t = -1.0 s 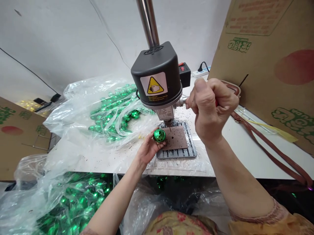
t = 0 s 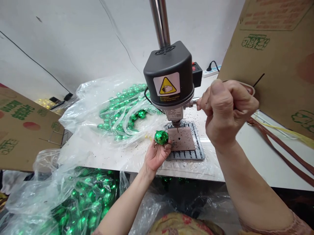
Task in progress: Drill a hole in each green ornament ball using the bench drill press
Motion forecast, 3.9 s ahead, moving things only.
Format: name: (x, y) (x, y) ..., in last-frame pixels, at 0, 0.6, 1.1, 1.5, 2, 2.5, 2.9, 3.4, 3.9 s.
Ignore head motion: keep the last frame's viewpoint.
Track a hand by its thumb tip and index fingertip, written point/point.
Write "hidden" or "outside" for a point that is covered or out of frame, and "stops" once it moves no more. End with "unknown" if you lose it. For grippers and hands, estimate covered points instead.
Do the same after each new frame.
shiny green ornament ball: (161, 138) (167, 134) (173, 132) (175, 133) (178, 135) stops
left hand: (157, 133)/(167, 136) (169, 137)/(165, 128) (176, 137)/(171, 125) (178, 139)/(173, 128) (182, 138)/(176, 129) (184, 140)/(177, 130) stops
right hand: (213, 83)/(215, 112) (213, 85)/(215, 113) (215, 87)/(216, 114) (215, 87)/(218, 113) (214, 87)/(215, 113) (207, 56)/(213, 92) (209, 83)/(216, 111) (210, 101)/(224, 125) (207, 113)/(222, 130)

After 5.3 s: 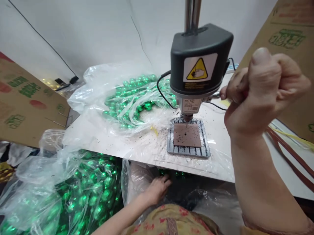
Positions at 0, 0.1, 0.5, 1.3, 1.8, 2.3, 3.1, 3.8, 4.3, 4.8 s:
drill press feed lever: (219, 95) (217, 93) (218, 89) (218, 89) (220, 88) (221, 87) (222, 88) (223, 87) (222, 89) (219, 92)
shiny green ornament ball: hidden hidden hidden (158, 123) (169, 130) (170, 128) (175, 124) (181, 126) (186, 130) (186, 130)
left hand: (165, 188)/(172, 184) (165, 182)/(173, 182) (149, 109)/(153, 105) (154, 115)/(159, 117) (166, 123)/(168, 120) (167, 123)/(168, 120) (176, 124)/(173, 118) (184, 129)/(180, 121) (190, 135)/(185, 124) (189, 136)/(184, 125)
right hand: (257, 52)/(252, 92) (255, 54)/(246, 93) (248, 59)/(238, 94) (250, 58)/(239, 95) (250, 55)/(237, 95) (254, 56)/(239, 97) (254, 54)/(242, 95) (257, 55)/(243, 96) (254, 55)/(242, 97) (239, 93)/(241, 119)

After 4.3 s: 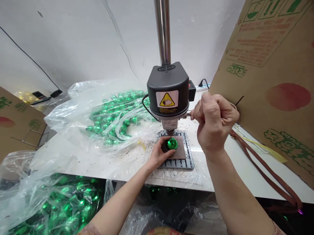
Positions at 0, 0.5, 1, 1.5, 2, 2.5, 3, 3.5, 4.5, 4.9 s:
shiny green ornament ball: (172, 144) (172, 144) (172, 144) (171, 144) (161, 198) hidden hidden hidden hidden hidden
shiny green ornament ball: hidden hidden hidden hidden hidden hidden hidden (134, 119) (159, 141) (166, 139)
left hand: (176, 149)/(171, 138) (175, 150)/(171, 139) (176, 150)/(171, 139) (175, 149)/(169, 139) (158, 211)/(166, 208) (140, 139)/(146, 141) (145, 114)/(147, 112) (150, 116)/(148, 115) (158, 138)/(158, 134) (167, 141)/(163, 135)
right hand: (204, 95)/(205, 120) (201, 118)/(209, 137) (199, 126)/(209, 142) (202, 98)/(206, 122) (205, 90)/(205, 114) (204, 93)/(203, 116) (203, 95)/(204, 119) (202, 95)/(203, 118) (205, 94)/(204, 117) (205, 94)/(206, 118)

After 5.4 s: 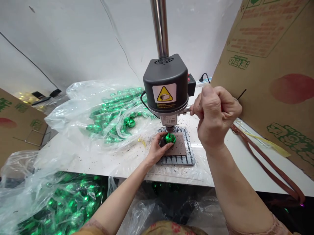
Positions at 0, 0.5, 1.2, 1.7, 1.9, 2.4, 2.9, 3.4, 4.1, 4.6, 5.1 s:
shiny green ornament ball: (170, 139) (172, 140) (172, 141) (173, 140) (172, 140) (172, 140) (159, 146) (156, 154) (165, 192) (155, 190) hidden
left hand: (172, 142)/(168, 134) (175, 146)/(170, 135) (176, 146)/(171, 135) (176, 146)/(171, 135) (176, 146)/(171, 135) (176, 146)/(171, 135) (165, 151)/(159, 143) (163, 159)/(151, 155) (166, 202)/(169, 196) (158, 210)/(163, 190) (133, 128)/(139, 126)
right hand: (204, 87)/(207, 114) (204, 91)/(207, 117) (200, 112)/(208, 132) (198, 122)/(208, 138) (199, 124)/(207, 138) (198, 88)/(205, 115) (200, 75)/(208, 101) (204, 73)/(206, 102) (204, 75)/(203, 103) (204, 77)/(205, 105) (205, 78)/(204, 105)

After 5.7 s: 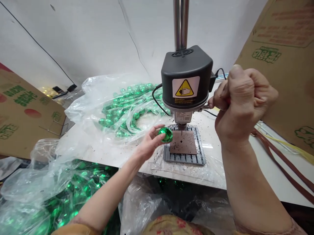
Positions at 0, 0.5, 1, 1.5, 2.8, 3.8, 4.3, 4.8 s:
shiny green ornament ball: (165, 135) (175, 135) (180, 138) (183, 138) (183, 138) (167, 190) hidden hidden
left hand: (164, 131)/(162, 125) (176, 136)/(171, 131) (185, 143)/(179, 132) (186, 143)/(181, 133) (187, 144)/(180, 133) (166, 197)/(172, 192) (155, 116)/(157, 112) (155, 112)/(154, 110)
right hand: (236, 66)/(230, 99) (238, 66)/(227, 97) (244, 62)/(228, 98) (230, 86)/(231, 115) (217, 125)/(225, 140) (233, 84)/(229, 112) (230, 86)/(226, 114) (230, 89)/(227, 116)

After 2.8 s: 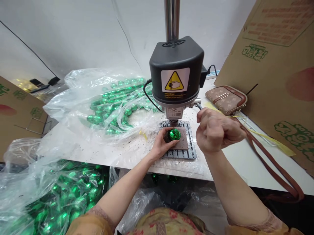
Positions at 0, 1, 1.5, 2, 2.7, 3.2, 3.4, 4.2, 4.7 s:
shiny green ornament ball: (175, 134) (157, 187) hidden hidden hidden hidden hidden hidden hidden
shiny green ornament ball: hidden hidden hidden (143, 110) (154, 131) (167, 133) (169, 132) (174, 135) (175, 135)
left hand: (178, 140)/(172, 129) (158, 193)/(164, 188) (147, 112)/(149, 109) (147, 109)/(146, 106) (151, 126)/(155, 125) (170, 136)/(165, 128) (172, 135)/(167, 127) (177, 140)/(172, 129) (178, 141)/(173, 129)
right hand: (207, 121)/(213, 137) (222, 79)/(218, 108) (220, 81)/(215, 110) (220, 84)/(216, 113) (221, 84)/(215, 113) (220, 86)/(219, 113) (220, 88)/(216, 111) (220, 93)/(218, 120) (212, 106)/(216, 128)

